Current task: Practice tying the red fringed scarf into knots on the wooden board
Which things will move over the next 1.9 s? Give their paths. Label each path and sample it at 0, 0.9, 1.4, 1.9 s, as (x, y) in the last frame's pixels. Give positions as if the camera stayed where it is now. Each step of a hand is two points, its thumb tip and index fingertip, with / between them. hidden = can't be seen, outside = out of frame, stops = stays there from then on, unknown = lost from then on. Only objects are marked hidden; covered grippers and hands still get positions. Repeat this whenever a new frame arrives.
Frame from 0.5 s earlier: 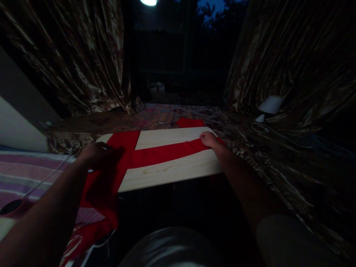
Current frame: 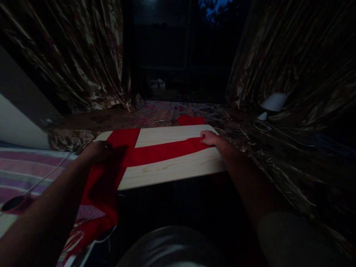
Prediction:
red fringed scarf: (164, 152) (170, 146) (174, 146) (167, 149)
right hand: (202, 142)/(201, 139) (214, 130)/(215, 132) (229, 129)/(231, 128) (199, 140)/(199, 137)

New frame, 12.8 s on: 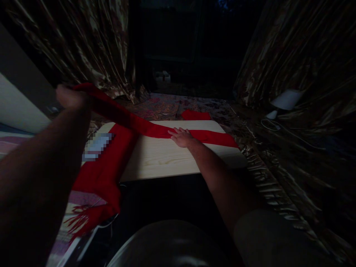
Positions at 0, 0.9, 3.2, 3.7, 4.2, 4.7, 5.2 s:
red fringed scarf: (164, 132) (175, 136) (176, 137) (176, 136) (171, 145) (171, 147) (173, 149)
right hand: (171, 137)/(169, 132) (173, 139)/(171, 132) (228, 137)/(233, 142) (230, 136)/(231, 134) (176, 172)/(166, 169) (179, 155)/(170, 149) (173, 172)/(167, 175)

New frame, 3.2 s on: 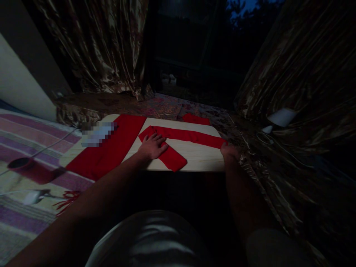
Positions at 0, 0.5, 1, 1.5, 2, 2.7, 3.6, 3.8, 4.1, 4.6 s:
red fringed scarf: (175, 136) (175, 136) (170, 141) (170, 144) stops
right hand: (224, 143)/(228, 149) (225, 142)/(227, 141) (171, 166)/(163, 162) (176, 152)/(169, 146) (170, 166)/(164, 168) (168, 161)/(163, 164) (168, 161)/(175, 157) (166, 166)/(171, 163) (162, 184)/(161, 179) (177, 157)/(167, 149)

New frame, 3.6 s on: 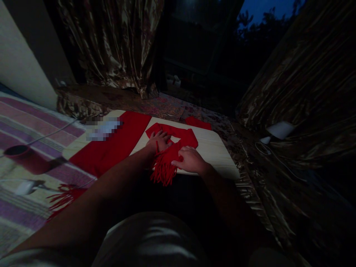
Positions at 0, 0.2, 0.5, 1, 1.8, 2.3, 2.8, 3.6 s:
red fringed scarf: (175, 147) (176, 146) (175, 148) (175, 147) (177, 142) (175, 143) (181, 144) (181, 143)
left hand: (172, 142)/(171, 136) (172, 142)/(172, 136) (172, 142)/(172, 136) (168, 141)/(169, 136) (164, 139)/(167, 139) (165, 141)/(167, 141) (171, 159)/(181, 148) (173, 153)/(177, 151)
right hand: (172, 163)/(179, 159) (170, 167)/(175, 164) (166, 185)/(164, 180) (182, 159)/(172, 151) (163, 164)/(159, 154) (182, 140)/(181, 135) unknown

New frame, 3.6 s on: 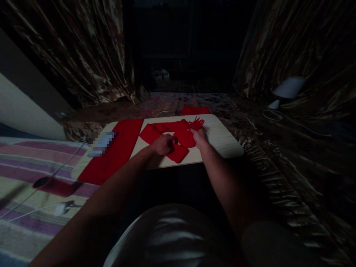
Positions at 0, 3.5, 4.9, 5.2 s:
red fringed scarf: (176, 136) (168, 138) (170, 135) (166, 139)
left hand: (170, 148)/(174, 145) (168, 153)/(166, 145) (159, 141)/(165, 137) (161, 162)/(166, 152)
right hand: (188, 130)/(189, 126) (170, 136)/(171, 136) (182, 138)/(180, 137) (179, 140)/(182, 142)

